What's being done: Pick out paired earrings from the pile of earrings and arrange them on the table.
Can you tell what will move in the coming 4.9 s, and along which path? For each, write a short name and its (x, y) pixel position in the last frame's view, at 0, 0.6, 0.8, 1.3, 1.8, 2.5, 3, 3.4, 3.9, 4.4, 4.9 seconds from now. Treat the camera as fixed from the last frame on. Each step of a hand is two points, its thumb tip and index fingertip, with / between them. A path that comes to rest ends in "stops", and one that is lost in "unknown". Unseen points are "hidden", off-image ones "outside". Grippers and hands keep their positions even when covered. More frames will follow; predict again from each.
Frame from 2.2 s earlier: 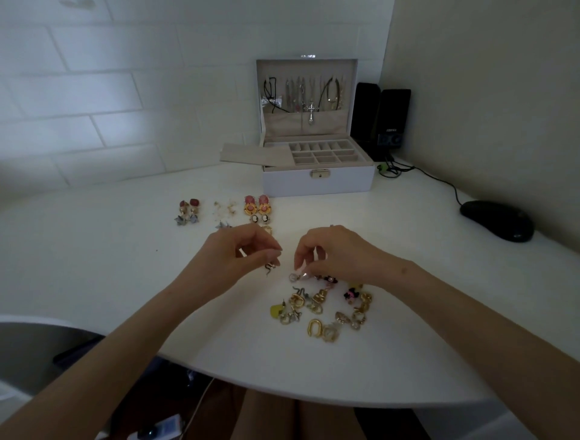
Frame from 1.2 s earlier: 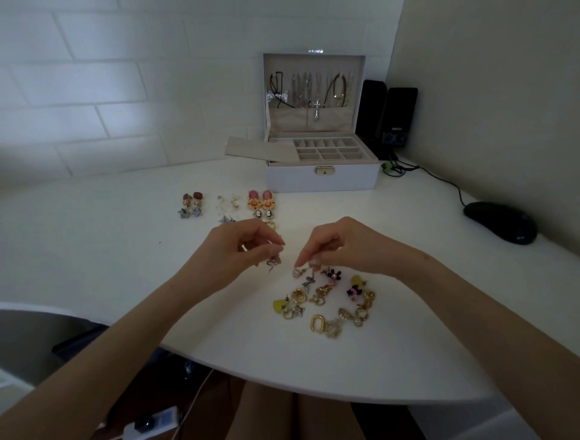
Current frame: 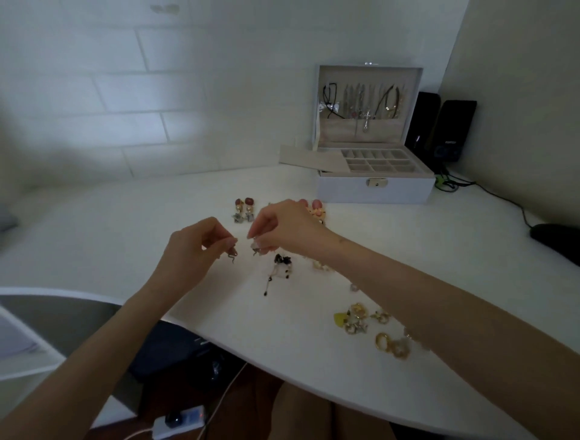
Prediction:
silver snake earring: (232, 255) (233, 245) (237, 238) (240, 234) stops
silver snake earring: (256, 251) (245, 241) (243, 235) (245, 230) stops
pink and black bow earring: (396, 293) (396, 293) (396, 293) (396, 293) (396, 293) (396, 293) (396, 293) (396, 293) (398, 292) (399, 294) (386, 266)
pink and black bow earring: (419, 312) (419, 312) (419, 312) (419, 312) (419, 312) (419, 312) (419, 312) (419, 312) (419, 312) (419, 309) (406, 276)
left hand: (234, 239)/(231, 244) (237, 230)/(233, 234) (239, 222)/(237, 224) (242, 225)/(240, 221) (240, 231)/(243, 227) (328, 266)/(328, 259) (364, 284)/(361, 280) (349, 288)/(350, 286) (376, 279)/(372, 276) (402, 298)/(395, 290) (386, 264)/(381, 258)
right hand: (255, 246)/(254, 239) (247, 231)/(242, 228) (252, 226)/(244, 225) (255, 222)/(244, 224) (270, 216)/(261, 217) (347, 261)/(340, 258) (378, 285)/(381, 278) (381, 278)/(386, 277) (391, 290)/(392, 284) (412, 324)/(406, 310) (399, 270)/(404, 266)

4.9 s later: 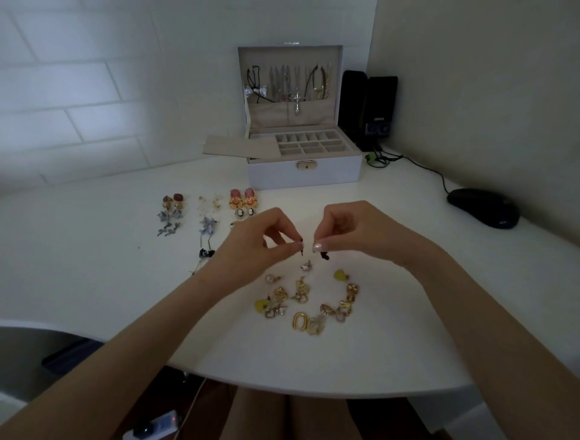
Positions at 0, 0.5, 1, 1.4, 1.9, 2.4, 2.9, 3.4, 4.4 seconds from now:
pink and black bow earring: (301, 247) (254, 238) (149, 255) (149, 261) (151, 257) (150, 257) (164, 247) (164, 242) (164, 242)
pink and black bow earring: (324, 254) (272, 243) (177, 246) (177, 253) (177, 251) (178, 250) (178, 243) stops
left hand: (301, 245)/(296, 240) (247, 233)/(254, 229) (157, 246)/(153, 237) (154, 250)/(150, 247) (153, 249)/(151, 247) (154, 245)/(151, 239) (162, 242)/(161, 238) (154, 234)/(153, 227) (275, 276)/(273, 271)
right hand: (315, 249)/(321, 244) (274, 236)/(266, 233) (179, 239)/(170, 230) (165, 248)/(167, 241) (165, 248)/(167, 240) (171, 238)/(166, 230) (177, 234)/(173, 231) (182, 223)/(179, 212) (298, 237)/(290, 237)

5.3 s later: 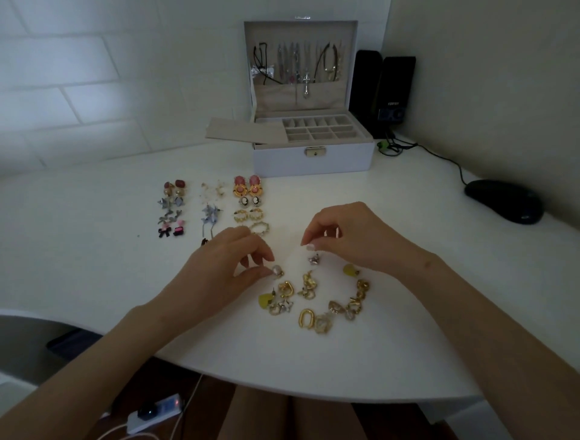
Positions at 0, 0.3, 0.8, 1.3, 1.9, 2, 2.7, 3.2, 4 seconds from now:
pink star earring: (285, 306) (285, 306) (285, 306) (285, 306) (285, 306) (285, 306) (285, 306) (290, 304) (209, 251)
pink star earring: (314, 259) (315, 261) (323, 249) hidden hidden hidden (318, 261) (315, 260) (253, 231)
open heart rhinestone earring: (335, 308) (335, 308) (346, 310) (335, 303) (323, 294) stops
left hand: (271, 271)/(273, 263) (282, 269)/(278, 261) (357, 318)/(348, 302) (358, 284)/(361, 275) (347, 267)/(353, 261) (339, 259)/(344, 257) (295, 318)/(292, 302) (297, 307)/(292, 298) (202, 239)/(205, 240)
right hand: (306, 246)/(300, 245) (312, 263)/(313, 259) (321, 247)/(320, 247) (330, 234)/(323, 236) (333, 228)/(328, 229) (331, 233)/(327, 232) (310, 260)/(318, 254) (309, 260)/(317, 254) (255, 226)/(251, 227)

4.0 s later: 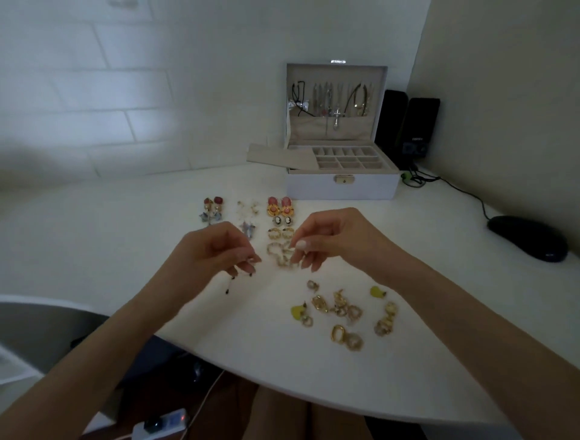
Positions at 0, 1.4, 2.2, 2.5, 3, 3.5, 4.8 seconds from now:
pink star earring: (252, 263) (205, 254) stops
pink star earring: (295, 249) (215, 254) stops
yellow heart earring: (297, 311) (297, 311) (297, 311) (297, 311) (297, 314) (308, 299) (178, 206)
yellow heart earring: (377, 291) hidden hidden hidden (378, 292) (376, 289) (187, 198)
left hand: (248, 252)/(250, 253) (204, 255)/(205, 249) (246, 284)/(248, 273) (303, 307)/(310, 294) (306, 303)/(300, 302) (311, 288)/(315, 289) (174, 199)/(170, 198)
right hand: (297, 244)/(292, 245) (215, 258)/(213, 247) (269, 255)/(266, 250) (332, 297)/(331, 295) (387, 299)/(385, 291) (378, 288)/(390, 291) (188, 191)/(190, 192)

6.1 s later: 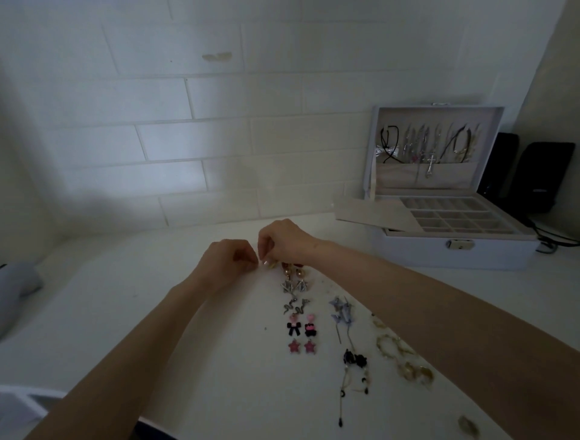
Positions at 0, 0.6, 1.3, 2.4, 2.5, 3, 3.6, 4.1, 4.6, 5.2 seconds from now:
left hand: (250, 265)/(256, 263) (248, 256)/(248, 255) (407, 381)/(405, 372) (488, 433)/outside (473, 423)/(480, 436) (475, 412)/(488, 437) outside outside outside outside
right hand: (267, 267)/(263, 258) (272, 254)/(263, 245) (420, 359)/(414, 354) outside outside outside outside outside outside outside

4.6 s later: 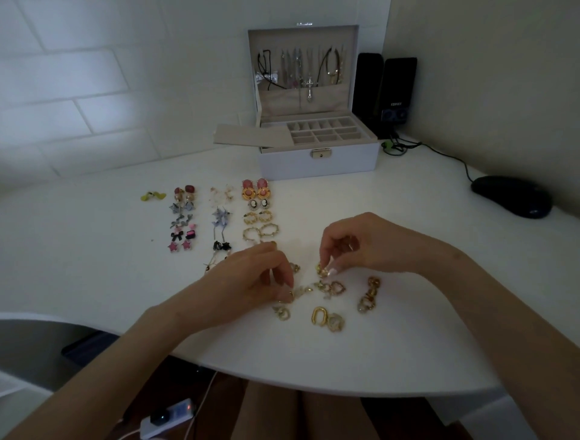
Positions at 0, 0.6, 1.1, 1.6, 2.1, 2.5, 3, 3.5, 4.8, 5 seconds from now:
pink star earring: (173, 247) (173, 247) (173, 247) (173, 247) (173, 247) (173, 247) (173, 247) hidden (142, 212) (140, 213)
pink star earring: (187, 245) (187, 245) (187, 245) (187, 245) (187, 245) (187, 245) (187, 245) (183, 248) (148, 209) (148, 211)
gold oval hoop earring: (286, 296) (283, 275) (260, 273) (144, 224) (143, 205) (139, 205) (132, 205) (124, 204) hidden hidden
gold oval hoop earring: (320, 316) (320, 316) (315, 312) (213, 240) (152, 198) (155, 205) (149, 204) (137, 203) hidden hidden
left hand: (295, 295)/(294, 288) (286, 276)/(285, 273) (261, 273)/(270, 271) (149, 219)/(150, 217) (142, 207)/(144, 201) (131, 213)/(142, 208) (133, 212)/(142, 203) (180, 246)/(177, 243) (140, 212)/(141, 210) (138, 214)/(140, 211)
right hand: (324, 275)/(322, 267) (310, 311)/(300, 297) (307, 318)/(310, 307) (180, 222)/(175, 217) (158, 197)/(155, 192) (157, 193)/(154, 195) (159, 195)/(150, 196) (180, 250)/(182, 240) (147, 203)/(144, 194) (152, 205)/(144, 208)

